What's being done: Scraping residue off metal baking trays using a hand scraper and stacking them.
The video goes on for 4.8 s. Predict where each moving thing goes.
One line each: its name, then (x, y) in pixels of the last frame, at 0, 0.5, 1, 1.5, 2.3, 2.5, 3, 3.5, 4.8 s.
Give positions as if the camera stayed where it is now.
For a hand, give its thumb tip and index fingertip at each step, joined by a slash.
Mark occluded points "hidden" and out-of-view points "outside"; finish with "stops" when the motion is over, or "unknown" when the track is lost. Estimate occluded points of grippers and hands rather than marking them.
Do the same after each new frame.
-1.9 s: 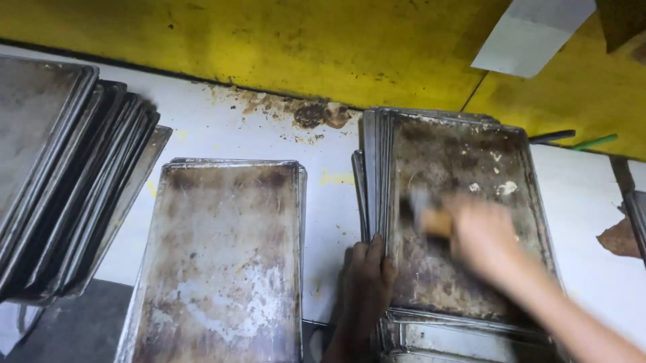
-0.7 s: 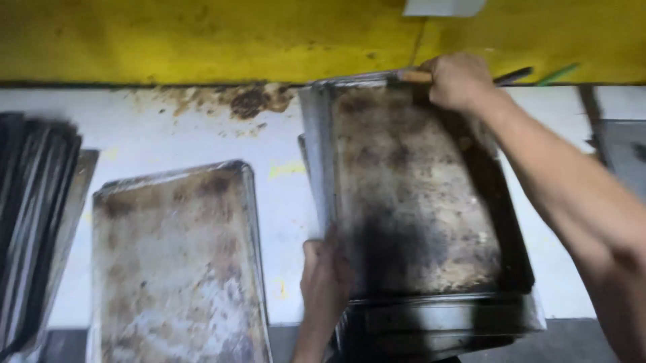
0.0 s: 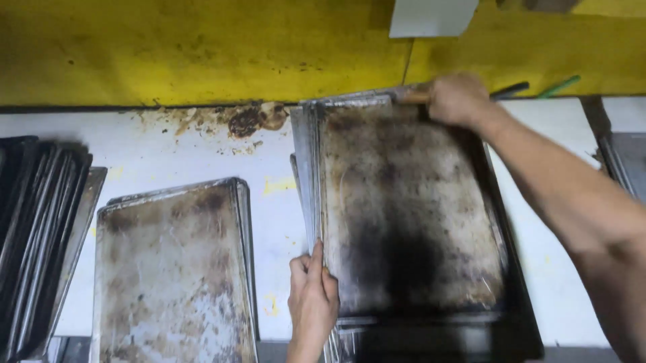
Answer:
metal scraper with wooden handle: (419, 95) (501, 232) (420, 253) (362, 120) (308, 155) (219, 296) (224, 328) (344, 358) (440, 314)
heavily blackened baking tray: (412, 210) (400, 219) (392, 228) (390, 224) (207, 285) (177, 308) (178, 281) (154, 291) (154, 291)
left hand: (325, 274)/(317, 242) (300, 276)/(300, 283) (293, 292)/(294, 297) (298, 289)/(299, 298) outside outside outside (281, 297)/(286, 271) (299, 278)/(302, 255)
right hand: (437, 108)/(424, 96) (503, 226)/(507, 211) (436, 254)/(423, 236) (376, 130)/(370, 132) (297, 159)/(313, 131) (212, 302)/(228, 268) (227, 325)/(236, 325) outside/(340, 331) (449, 333)/(456, 317)

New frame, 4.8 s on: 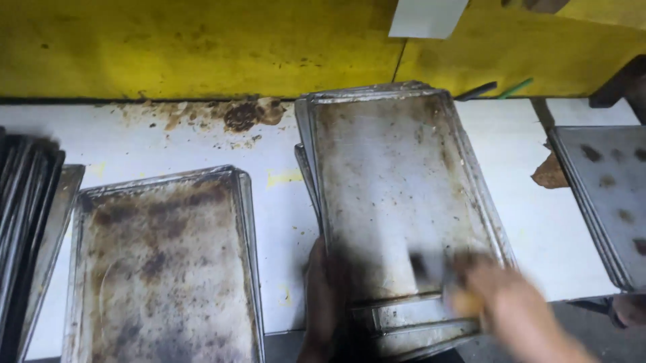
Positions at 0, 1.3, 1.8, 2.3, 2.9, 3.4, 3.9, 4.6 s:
metal scraper with wooden handle: (456, 282) hidden (237, 299) (343, 252) (399, 314) (364, 107) (391, 92) (413, 94)
baking tray with brown edges: (402, 197) (338, 236) (147, 324) (157, 294) (160, 278) stops
left hand: (336, 254)/(332, 235) (252, 359)/(243, 335) outside outside (343, 265)/(327, 235) (341, 261)/(324, 232) (344, 260)/(337, 226) (348, 257)/(340, 224)

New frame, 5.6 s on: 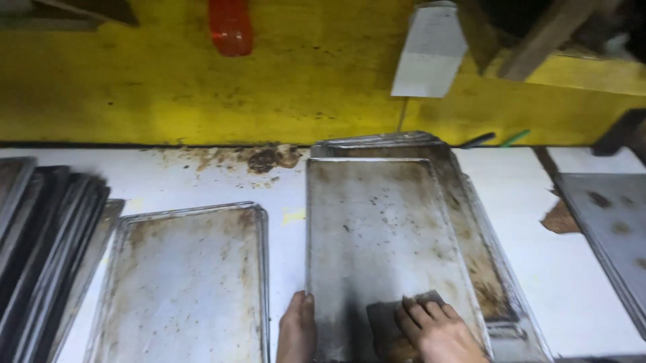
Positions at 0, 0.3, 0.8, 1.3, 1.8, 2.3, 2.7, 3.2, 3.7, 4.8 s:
metal scraper with wooden handle: (399, 328) (396, 155) (395, 127) (305, 304) (402, 319) (359, 145) (393, 299) (437, 322) (418, 135) (450, 245)
gray baking tray with small central flecks: (389, 257) (387, 249) (310, 259) (197, 314) (187, 306) (187, 306) (187, 306) (187, 306) (187, 306) hidden
brown-stained baking tray: hidden hidden (409, 234) (409, 234) (409, 234) (409, 234) (402, 244) (404, 242) (397, 245) (195, 306)
left hand: (308, 297)/(311, 297) (313, 291)/(311, 309) outside/(221, 350) outside (337, 293)/(326, 270) (337, 296)/(335, 269) (330, 302)/(331, 280) (332, 300)/(326, 279) (324, 297)/(322, 286) (240, 347)/(242, 324)
right hand: (418, 331)/(405, 302) (414, 162)/(394, 159) (415, 142)/(412, 138) (302, 305)/(306, 302) (438, 347)/(404, 308) (375, 160)/(369, 158) (411, 290)/(389, 270) (448, 316)/(442, 303) (434, 145)/(413, 127) (440, 264)/(450, 274)

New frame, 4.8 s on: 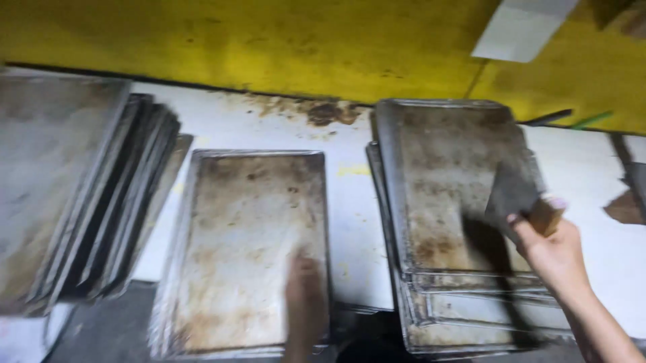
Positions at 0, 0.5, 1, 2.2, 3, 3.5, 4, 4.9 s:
metal scraper with wooden handle: (522, 205) (459, 263) (460, 198) (599, 224) (464, 170) (574, 92) (485, 166) (447, 290)
baking tray with mottled brown bands: (462, 190) (462, 190) (462, 190) (459, 202) (456, 216) (469, 226) (291, 255) (259, 234)
left hand: (308, 269)/(307, 252) (418, 230)/(404, 206) (416, 230)/(404, 209) (390, 241)/(390, 243) (387, 254)/(381, 244) (416, 269)/(399, 287) (205, 334)/(197, 314) (397, 240)/(395, 239)
right hand: (508, 223)/(517, 233) (475, 269)/(457, 238) (486, 207)/(456, 185) (594, 227)/(594, 227) (480, 178)/(459, 176) (569, 90)/(568, 97) (475, 171)/(478, 162) (472, 307)/(449, 269)

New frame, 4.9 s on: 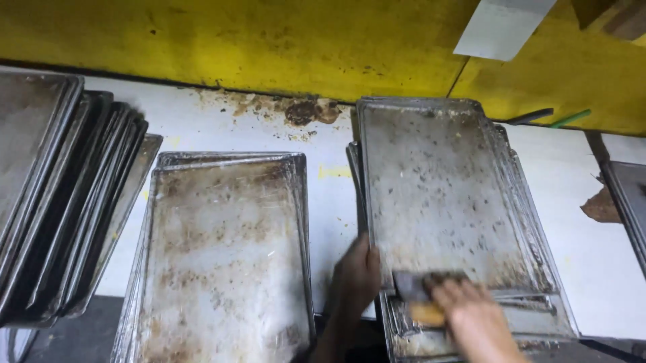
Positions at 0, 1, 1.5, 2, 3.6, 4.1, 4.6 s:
metal scraper with wooden handle: (426, 297) (431, 138) (492, 305) (443, 156) (325, 251) (451, 275) (381, 134)
gray baking tray with dark speckles: (442, 197) (449, 203) (454, 205) (452, 207) (229, 249) (231, 235) (231, 235)
left hand: (374, 248)/(373, 246) (384, 264)/(374, 242) (385, 257)/(379, 240) (386, 253)/(374, 241) (159, 348)/outside (384, 241)/(371, 221) (385, 255)/(379, 234)
right hand: (451, 315)/(428, 276) (445, 148)/(435, 145) (476, 332)/(487, 283) (464, 150)/(450, 141) (321, 260)/(324, 256) (479, 291)/(453, 267) (398, 144)/(391, 139)

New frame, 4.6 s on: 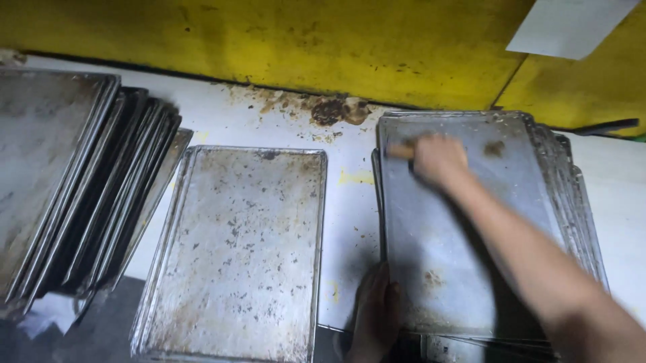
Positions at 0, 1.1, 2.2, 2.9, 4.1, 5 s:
metal scraper with wooden handle: (404, 150) outside (499, 199) (630, 67) (521, 296) (464, 213)
bluish baking tray with four brown spots: (469, 222) (478, 223) (468, 228) (453, 233) (243, 248) (243, 248)
left hand: (392, 286)/(389, 261) (402, 278)/(412, 269) (399, 286)/(388, 261) (378, 294)/(377, 294) (349, 292)/(354, 276) (401, 266)/(396, 247)
right hand: (422, 164)/(415, 156) outside/(501, 324) (500, 210)/(496, 185) (610, 89)/(609, 84) (508, 302)/(501, 278) (481, 224)/(454, 208)

